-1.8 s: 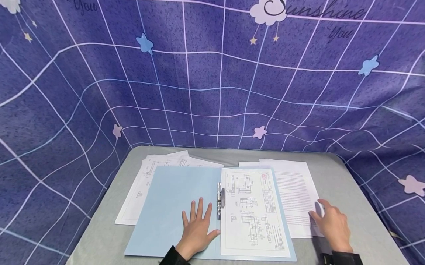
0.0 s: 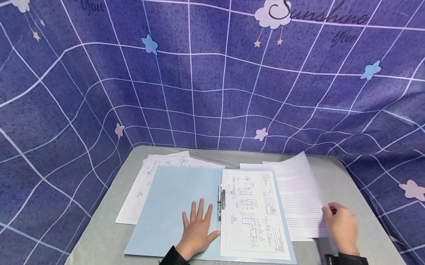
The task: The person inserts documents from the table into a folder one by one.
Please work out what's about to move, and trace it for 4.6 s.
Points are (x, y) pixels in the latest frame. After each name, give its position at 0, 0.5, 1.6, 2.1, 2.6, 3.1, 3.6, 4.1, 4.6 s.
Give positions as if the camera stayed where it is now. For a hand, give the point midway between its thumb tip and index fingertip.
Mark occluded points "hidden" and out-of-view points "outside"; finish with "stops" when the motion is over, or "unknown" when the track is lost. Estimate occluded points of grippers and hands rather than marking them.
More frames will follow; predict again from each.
white sheet of plain printed text: (299, 197) (314, 186) (299, 187) (271, 196) (259, 201) (250, 204) (246, 205) (247, 207) (248, 209)
right hand: (323, 207) (352, 200) (335, 204) (305, 208) (291, 212) (280, 213) (275, 216) (276, 219) (274, 221)

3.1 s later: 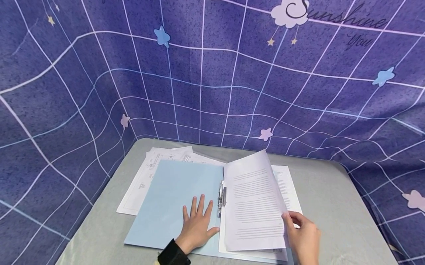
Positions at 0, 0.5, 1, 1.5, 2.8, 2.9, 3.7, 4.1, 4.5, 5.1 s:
right hand: (281, 214) (277, 217) (277, 220) (275, 222) (258, 224) (257, 225) (254, 227) (254, 227) (259, 221) (289, 209)

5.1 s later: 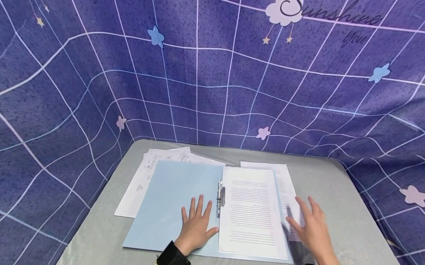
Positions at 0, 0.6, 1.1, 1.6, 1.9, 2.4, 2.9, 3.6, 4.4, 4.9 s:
right hand: (287, 208) (319, 208) (318, 209) (308, 204) (302, 201) (294, 201) (291, 203) stops

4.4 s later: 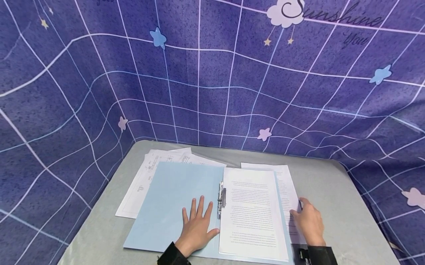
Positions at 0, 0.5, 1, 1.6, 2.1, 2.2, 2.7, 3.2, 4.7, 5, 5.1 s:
printed text sheet with red marks: (288, 199) (288, 200) (288, 199) (296, 197) (315, 194) (318, 193) (329, 193) (315, 191) (260, 200) (255, 201) (254, 202)
right hand: (293, 206) (292, 207) (297, 208) (321, 201) (348, 201) (353, 202) (369, 204) (353, 201) (287, 203) (282, 205) (280, 205)

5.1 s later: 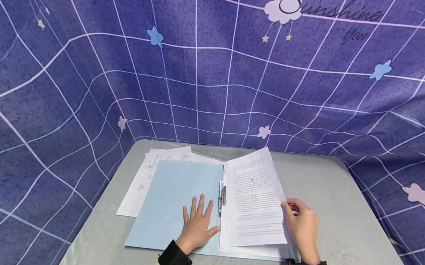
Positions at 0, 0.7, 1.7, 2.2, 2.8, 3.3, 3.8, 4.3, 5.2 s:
printed text sheet with red marks: (254, 199) (251, 202) (250, 207) stops
right hand: (280, 203) (276, 206) (276, 208) (275, 212) (274, 211) (251, 220) (250, 223) (250, 224) unknown

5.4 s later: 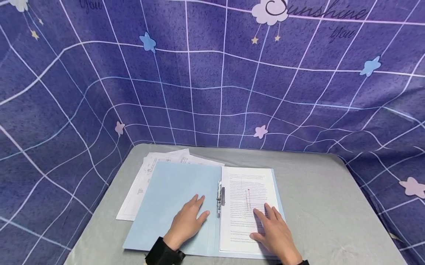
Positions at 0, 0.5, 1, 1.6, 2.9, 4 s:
left hand: (201, 204) (154, 177) (129, 178) (132, 187) (130, 191) (113, 174)

